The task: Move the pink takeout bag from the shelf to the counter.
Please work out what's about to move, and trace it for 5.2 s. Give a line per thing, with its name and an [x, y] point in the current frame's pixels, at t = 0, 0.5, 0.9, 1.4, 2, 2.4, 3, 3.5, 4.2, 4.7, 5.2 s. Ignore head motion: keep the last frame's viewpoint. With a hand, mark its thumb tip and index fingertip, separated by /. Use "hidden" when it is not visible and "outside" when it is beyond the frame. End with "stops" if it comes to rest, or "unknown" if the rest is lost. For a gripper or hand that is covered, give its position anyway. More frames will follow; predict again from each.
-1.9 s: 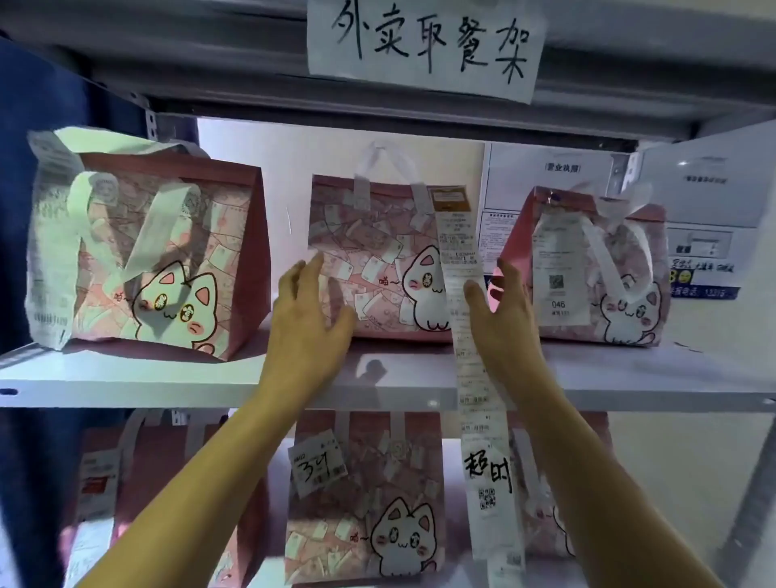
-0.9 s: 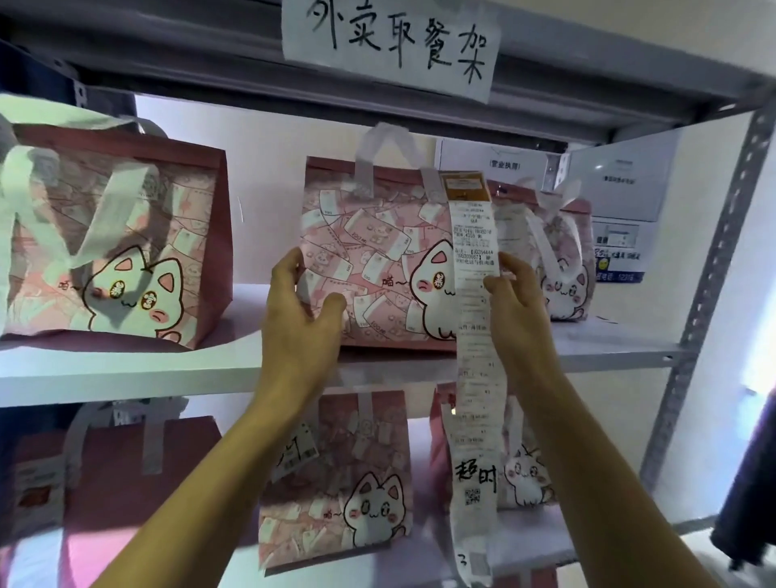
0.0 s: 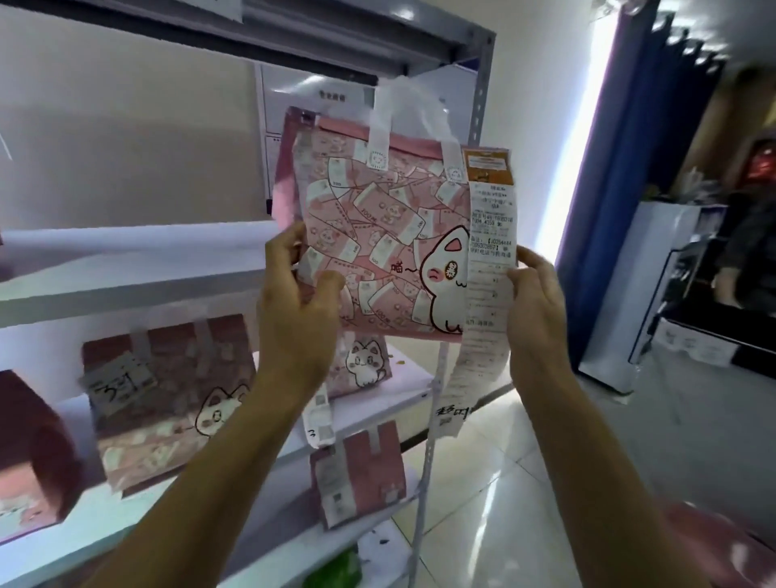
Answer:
pink cat takeout bag with long receipt: [398, 233] [652, 354] [746, 375] [743, 343] [761, 325] [747, 316] [726, 281] [733, 279] [738, 279] stops
left hand: [343, 273]/[325, 228] [565, 381]/[536, 327] [655, 388]/[630, 350] [673, 350]/[655, 325] [706, 332]/[692, 313] [698, 322]/[690, 308] [688, 291]/[684, 281] [697, 292]/[696, 282] [699, 298]/[695, 282] [700, 293]/[691, 281] [700, 292]/[698, 282]
right hand: [526, 274]/[515, 252] [763, 397]/[749, 370] outside outside outside outside [772, 304]/outside [773, 305]/outside [773, 302]/[768, 302] outside/[774, 302] [775, 301]/outside

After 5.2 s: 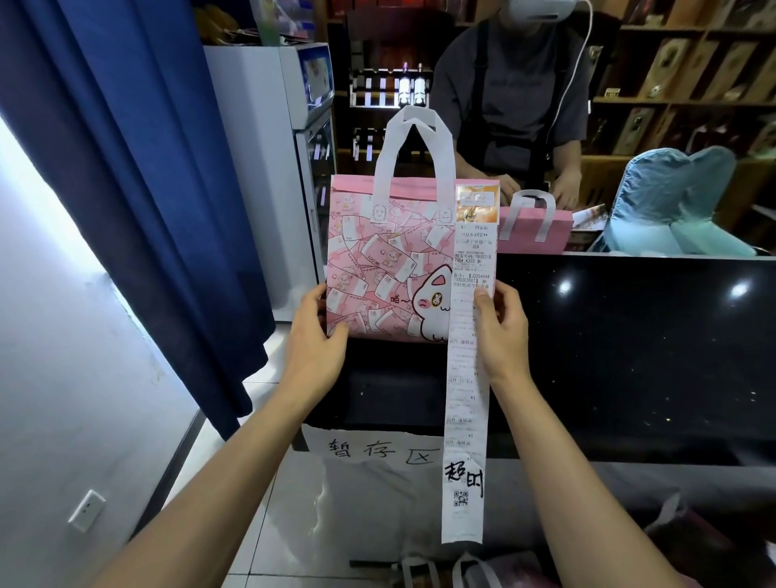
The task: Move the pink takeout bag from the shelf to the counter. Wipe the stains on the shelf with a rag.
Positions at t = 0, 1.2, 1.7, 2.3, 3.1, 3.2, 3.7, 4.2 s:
pink cat takeout bag with long receipt: [411, 258] [380, 326] [380, 326] hidden hidden hidden hidden hidden
left hand: [348, 318]/[333, 283] outside/[216, 587] outside unknown
right hand: [478, 291]/[483, 281] outside/[293, 536] outside unknown

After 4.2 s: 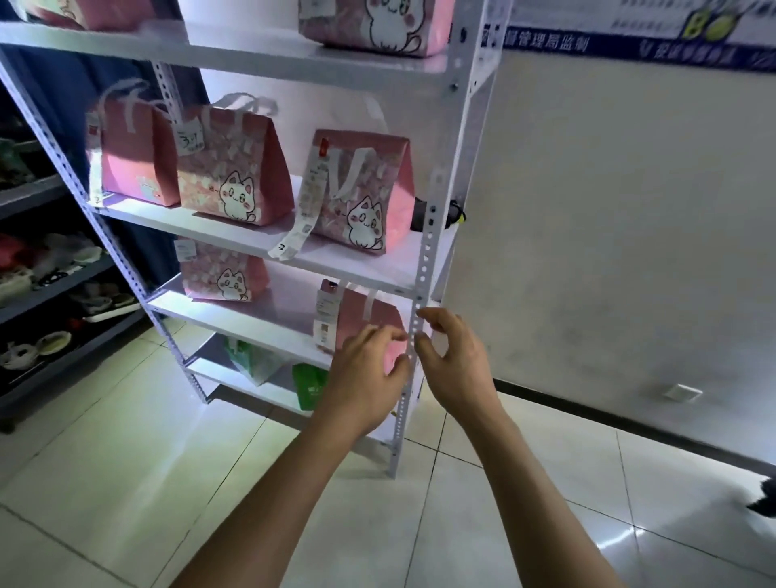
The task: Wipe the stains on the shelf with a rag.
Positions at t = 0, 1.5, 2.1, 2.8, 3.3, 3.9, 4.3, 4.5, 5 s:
dark gray and yellow rag: [436, 215] [436, 215] [430, 208] [438, 217] [447, 215] [552, 26] [497, 52] [494, 53] [489, 54]
left hand: [414, 349]/[414, 330] [486, 233]/[469, 218] [477, 241]/[455, 227] [487, 234]/[471, 224] [522, 133]/[510, 106] [500, 116]/[486, 79] [513, 78]/[501, 38] [498, 73]/[500, 9] [500, 108]/[478, 77]
right hand: [428, 331]/[424, 310] [491, 214]/[481, 205] [435, 220]/[422, 206] [446, 229]/[437, 220] [456, 218]/[447, 211] [559, 45]/[555, 16] [509, 58]/[487, 43] [505, 61]/[487, 47] [495, 53]/[470, 46]

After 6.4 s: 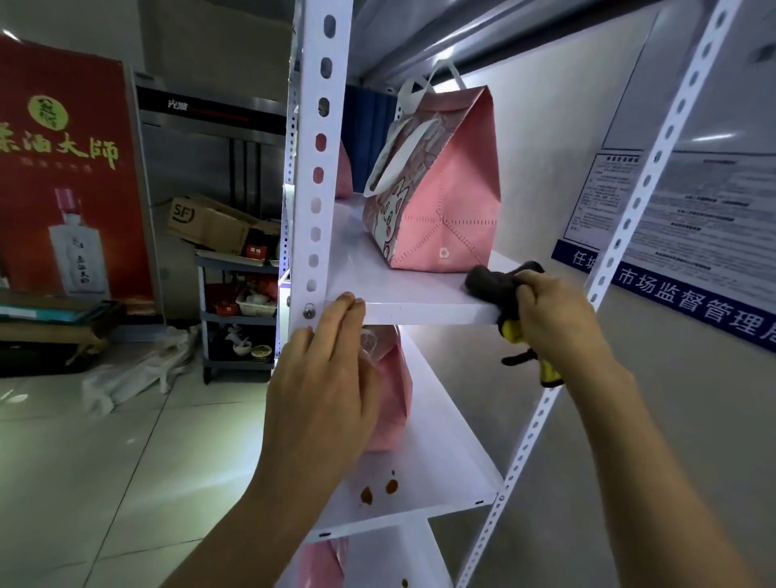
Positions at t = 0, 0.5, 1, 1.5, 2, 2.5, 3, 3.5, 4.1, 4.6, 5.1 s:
dark gray and yellow rag: [509, 303] [404, 290] [429, 295] [483, 301] [452, 294] [448, 300] [528, 320] [468, 448] [386, 484] [379, 495] [416, 482]
left hand: [361, 364]/[351, 307] [371, 346]/[366, 303] [375, 349]/[366, 305] [378, 349]/[366, 306] [404, 346]/[367, 306] [383, 358]/[367, 305] [394, 427]/[386, 371] [365, 519]/[367, 471] [344, 582]/[339, 523] outside/[341, 522] [347, 583]/[343, 522]
right hand: [522, 285]/[503, 284] [418, 292]/[409, 290] [442, 299]/[436, 299] [499, 295]/[488, 297] [476, 283]/[467, 299] [474, 295]/[454, 298] [558, 335]/[525, 315] [499, 438]/[473, 420] [397, 496]/[384, 469] [379, 517]/[371, 486] [404, 496]/[403, 468]

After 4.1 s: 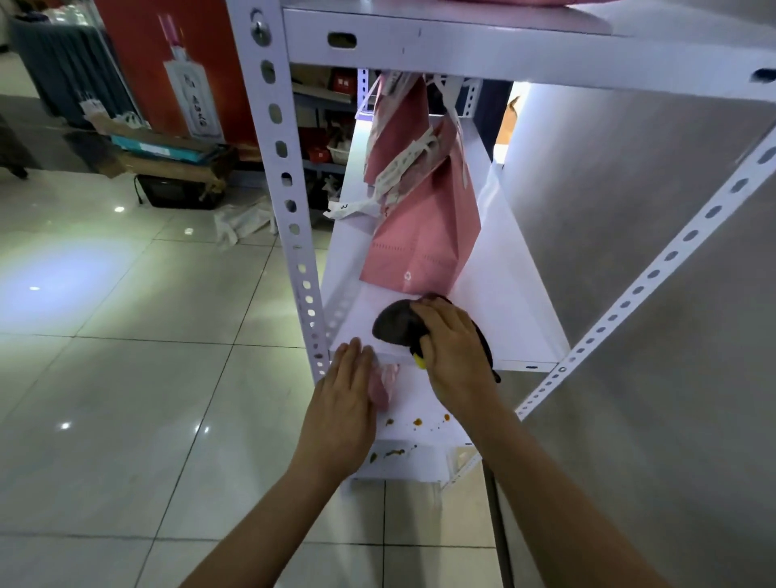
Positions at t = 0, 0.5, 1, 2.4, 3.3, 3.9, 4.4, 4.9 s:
dark gray and yellow rag: [418, 325] [413, 334] [457, 332] [417, 345] [508, 325] [493, 337] [467, 439] [449, 413]
left hand: [360, 398]/[363, 350] [358, 403]/[365, 349] [363, 399]/[367, 349] [358, 396]/[365, 346] [355, 403]/[364, 352] [359, 411]/[363, 352] [374, 479]/[375, 431] [373, 487]/[371, 447]
right hand: [429, 338]/[420, 310] [407, 354]/[407, 325] [440, 341]/[447, 315] [409, 362]/[407, 335] [482, 320]/[501, 300] [482, 344]/[486, 332] [477, 444]/[465, 422] [450, 416]/[450, 399]

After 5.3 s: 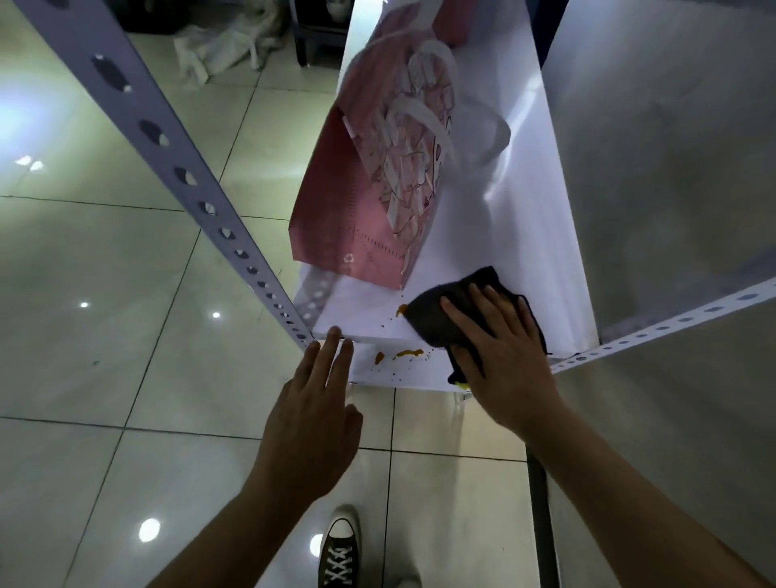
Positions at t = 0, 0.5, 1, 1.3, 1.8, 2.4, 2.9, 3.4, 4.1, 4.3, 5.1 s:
dark gray and yellow rag: [467, 315] [432, 312] [523, 317] [415, 314] [508, 274] [501, 272] [451, 308] [433, 323] [460, 411] [450, 391] [413, 350]
left hand: [359, 406]/[346, 335] [363, 408]/[350, 342] [360, 404]/[348, 339] [367, 398]/[349, 336] [371, 412]/[357, 351] [375, 414]/[360, 357] [369, 404]/[359, 360] [364, 405]/[356, 369] [382, 467]/[383, 423] [378, 446]/[376, 405] [348, 418]/[355, 388]
right hand: [458, 337]/[450, 299] [418, 332]/[416, 291] [511, 337]/[521, 302] [405, 343]/[410, 303] [496, 260]/[510, 231] [485, 266]/[496, 236] [433, 322]/[443, 288] [427, 337]/[432, 303] [470, 422]/[459, 396] [457, 396]/[448, 373] [406, 355]/[410, 337]

